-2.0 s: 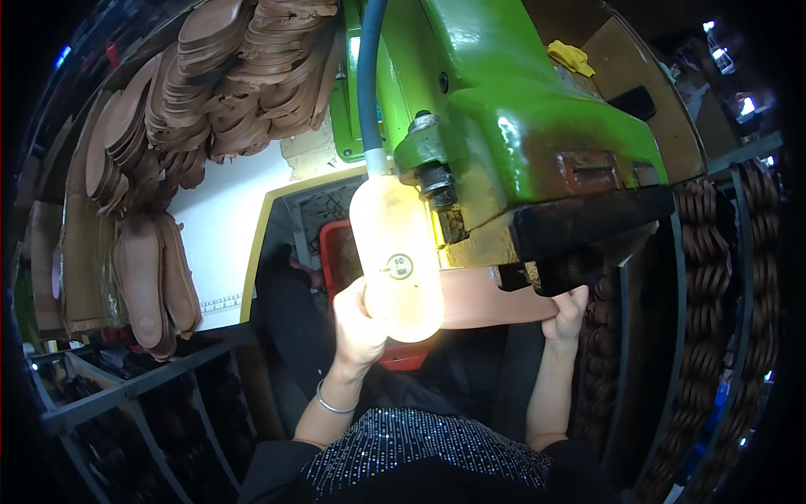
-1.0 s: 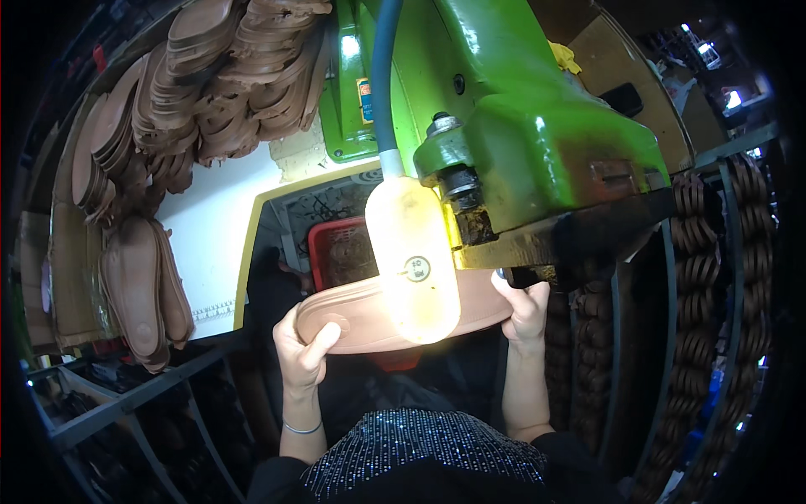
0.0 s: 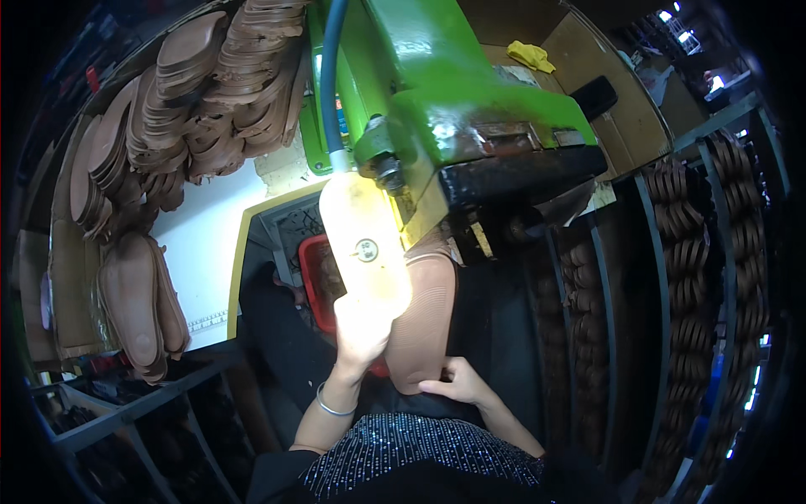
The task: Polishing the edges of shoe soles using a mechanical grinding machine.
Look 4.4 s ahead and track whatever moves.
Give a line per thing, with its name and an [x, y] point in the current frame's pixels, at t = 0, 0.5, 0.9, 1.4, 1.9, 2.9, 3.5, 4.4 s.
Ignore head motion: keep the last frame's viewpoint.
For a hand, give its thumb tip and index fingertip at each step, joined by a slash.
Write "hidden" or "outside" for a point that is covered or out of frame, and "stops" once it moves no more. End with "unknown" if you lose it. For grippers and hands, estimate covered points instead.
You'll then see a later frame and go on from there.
brown shoe sole: [419, 321] [425, 312] [398, 326] [430, 323] [474, 308] [433, 291] [431, 280] [402, 294]
left hand: [396, 291]/[395, 275] [414, 290]/[408, 270] [379, 297]/[374, 292] [403, 287]/[403, 268] [407, 298]/[397, 269] [367, 295]/[360, 275] [378, 275]/[361, 260] [371, 280]/[352, 260]
right hand: [422, 388]/[418, 367] [470, 255]/[472, 246] [428, 261]/[435, 239] [421, 371]/[421, 339] [541, 306]/[543, 293] [523, 221]/[517, 208] [499, 236]/[497, 221] [480, 252]/[476, 237]

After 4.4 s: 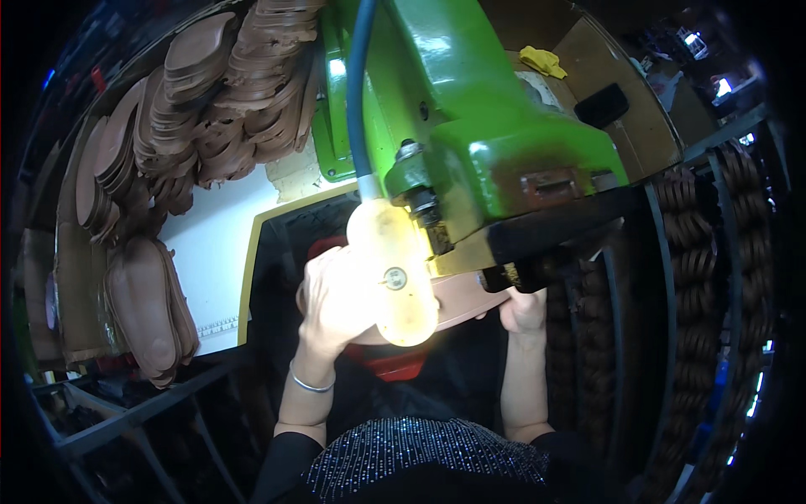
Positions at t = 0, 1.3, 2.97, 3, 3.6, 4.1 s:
brown shoe sole: [422, 306] [418, 339] [437, 314] [438, 314] [393, 328] [381, 341]
left hand: [393, 292]/[374, 272] [403, 310]/[397, 295] [421, 327]/[411, 301] [416, 332]/[406, 306] [371, 304]/[344, 300] [367, 353]/[342, 354]
right hand: [499, 265]/[495, 249] [435, 285]/[435, 268] [479, 281]/[482, 268] [490, 276]/[491, 267] [470, 286]/[477, 277] [426, 288]/[427, 277]

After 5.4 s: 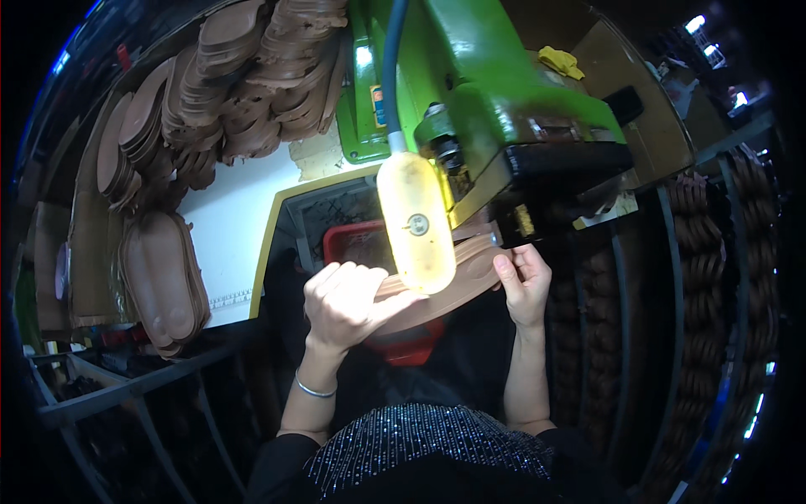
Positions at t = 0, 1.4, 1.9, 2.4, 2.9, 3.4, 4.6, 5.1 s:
brown shoe sole: [435, 290] [543, 263] [615, 170] hidden hidden hidden hidden hidden
brown shoe sole: [162, 277] [162, 277] [161, 274] [296, 301] [454, 317] [485, 315] [399, 303] [405, 302]
left hand: [415, 293]/[383, 284] [244, 284]/[225, 276] [185, 294]/[158, 291] [302, 353]/[272, 309] [444, 290]/[441, 274] [445, 276]/[440, 269] [336, 317]/[331, 294] [364, 328]/[356, 311]
right hand: [500, 257]/[499, 246] [595, 248]/[596, 244] [593, 195]/[611, 195] [486, 269]/[483, 248] [464, 364]/[468, 344] [526, 345]/[534, 329] [508, 251]/[495, 233] [477, 249]/[489, 220]

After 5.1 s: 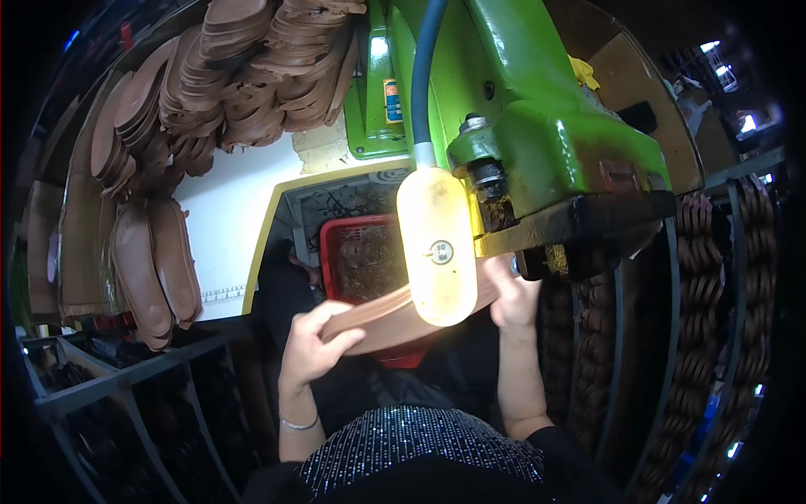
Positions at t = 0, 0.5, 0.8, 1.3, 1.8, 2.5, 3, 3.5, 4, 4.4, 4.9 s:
brown shoe sole: [409, 315] [439, 297] [389, 320] [448, 316] [492, 321] [411, 308] [425, 329] [450, 299] [487, 288] [454, 295] [396, 296]
left hand: [362, 334]/[355, 316] [382, 283]/[377, 262] [315, 323]/[305, 312] [446, 274]/[446, 265] [442, 292]/[437, 275] [347, 312]/[339, 283] [404, 368]/[398, 354] [386, 317]/[380, 304] [427, 304]/[412, 279] [418, 275]/[404, 260] [345, 302]/[331, 297]
right hand: [486, 260]/[501, 230] [523, 258]/[533, 224] [468, 279]/[474, 246] [456, 293]/[480, 261] [537, 370]/[536, 355] [508, 267]/[517, 230] [449, 265]/[458, 260] [522, 276]/[538, 249] [554, 272]/[558, 254] [526, 261]/[527, 251] [461, 285]/[467, 261]

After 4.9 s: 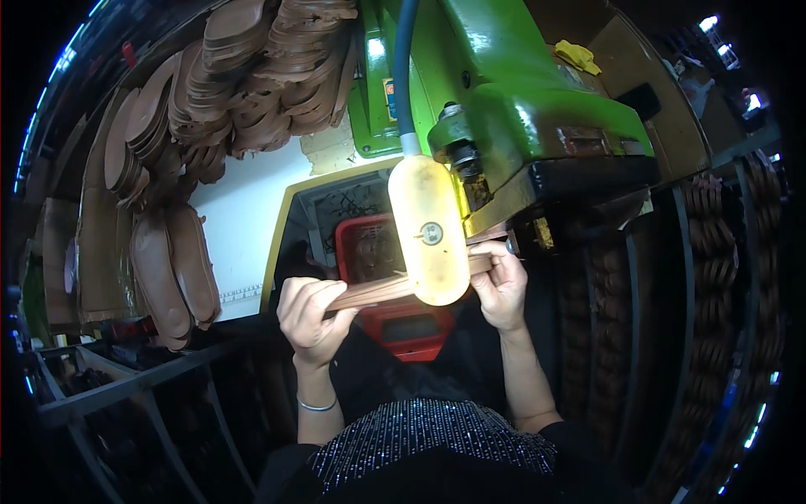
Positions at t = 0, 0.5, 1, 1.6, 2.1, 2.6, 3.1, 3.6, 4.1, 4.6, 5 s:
brown shoe sole: [403, 285] [467, 272] [453, 267] [416, 300] [399, 306] [562, 264] [597, 145] hidden hidden hidden hidden
brown shoe sole: [193, 265] [193, 265] [193, 265] [193, 265] [193, 265] [193, 265] [193, 265] [179, 271] [316, 316] [496, 321] [491, 320]
left hand: [356, 295]/[343, 288] [416, 265]/[407, 250] [408, 271]/[389, 262] [374, 278]/[341, 272] [379, 338]/[367, 310] [198, 288]/[177, 282] [213, 285]/[187, 284] [221, 296]/[190, 309] [334, 366]/[300, 311] [478, 288]/[478, 273] [468, 259]/[474, 269]
right hand: [468, 272]/[473, 249] [535, 245]/[537, 239] [515, 260]/[522, 244] [506, 253]/[507, 242] [441, 286]/[446, 267] [634, 277]/[628, 276] [587, 181]/[600, 182] [457, 273]/[454, 263] [472, 267]/[424, 268] [514, 352]/[519, 327] [488, 374]/[488, 352]

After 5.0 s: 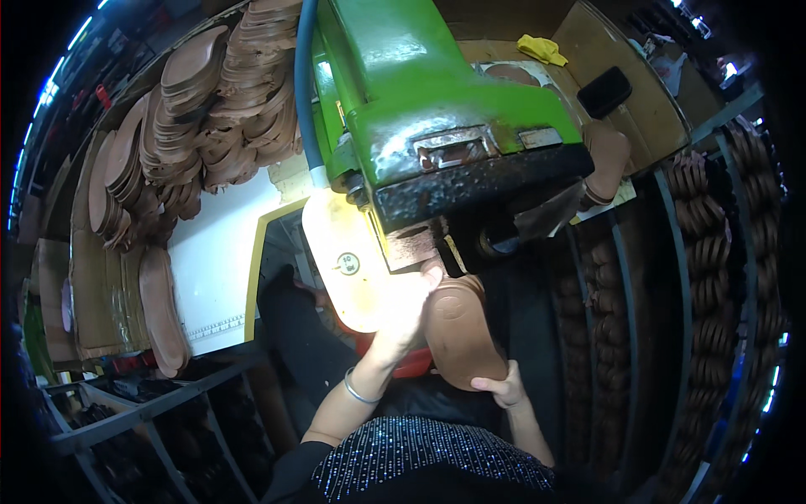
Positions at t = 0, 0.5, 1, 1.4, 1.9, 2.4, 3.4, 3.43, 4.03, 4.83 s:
brown shoe sole: [462, 333] [457, 330] [475, 326] [460, 299] [393, 309] [357, 336] [463, 307] [459, 304] [348, 318] [392, 310]
left hand: [434, 273]/[443, 282] [449, 284]/[448, 281] [429, 304]/[420, 286] [422, 310]/[416, 284] [343, 332]/[337, 306] [330, 384]/[326, 363] [405, 316]/[392, 280] [401, 319]/[387, 280] [311, 343]/[305, 328] [385, 314]/[377, 288]
right hand: [476, 383]/[475, 362] [453, 398]/[451, 372] [525, 354]/[527, 328] [568, 232]/[565, 212] [517, 243]/[503, 223] [432, 288]/[429, 263] [548, 308]/[546, 295] [550, 293]/[548, 279] [459, 287]/[452, 258] [472, 268]/[473, 263]

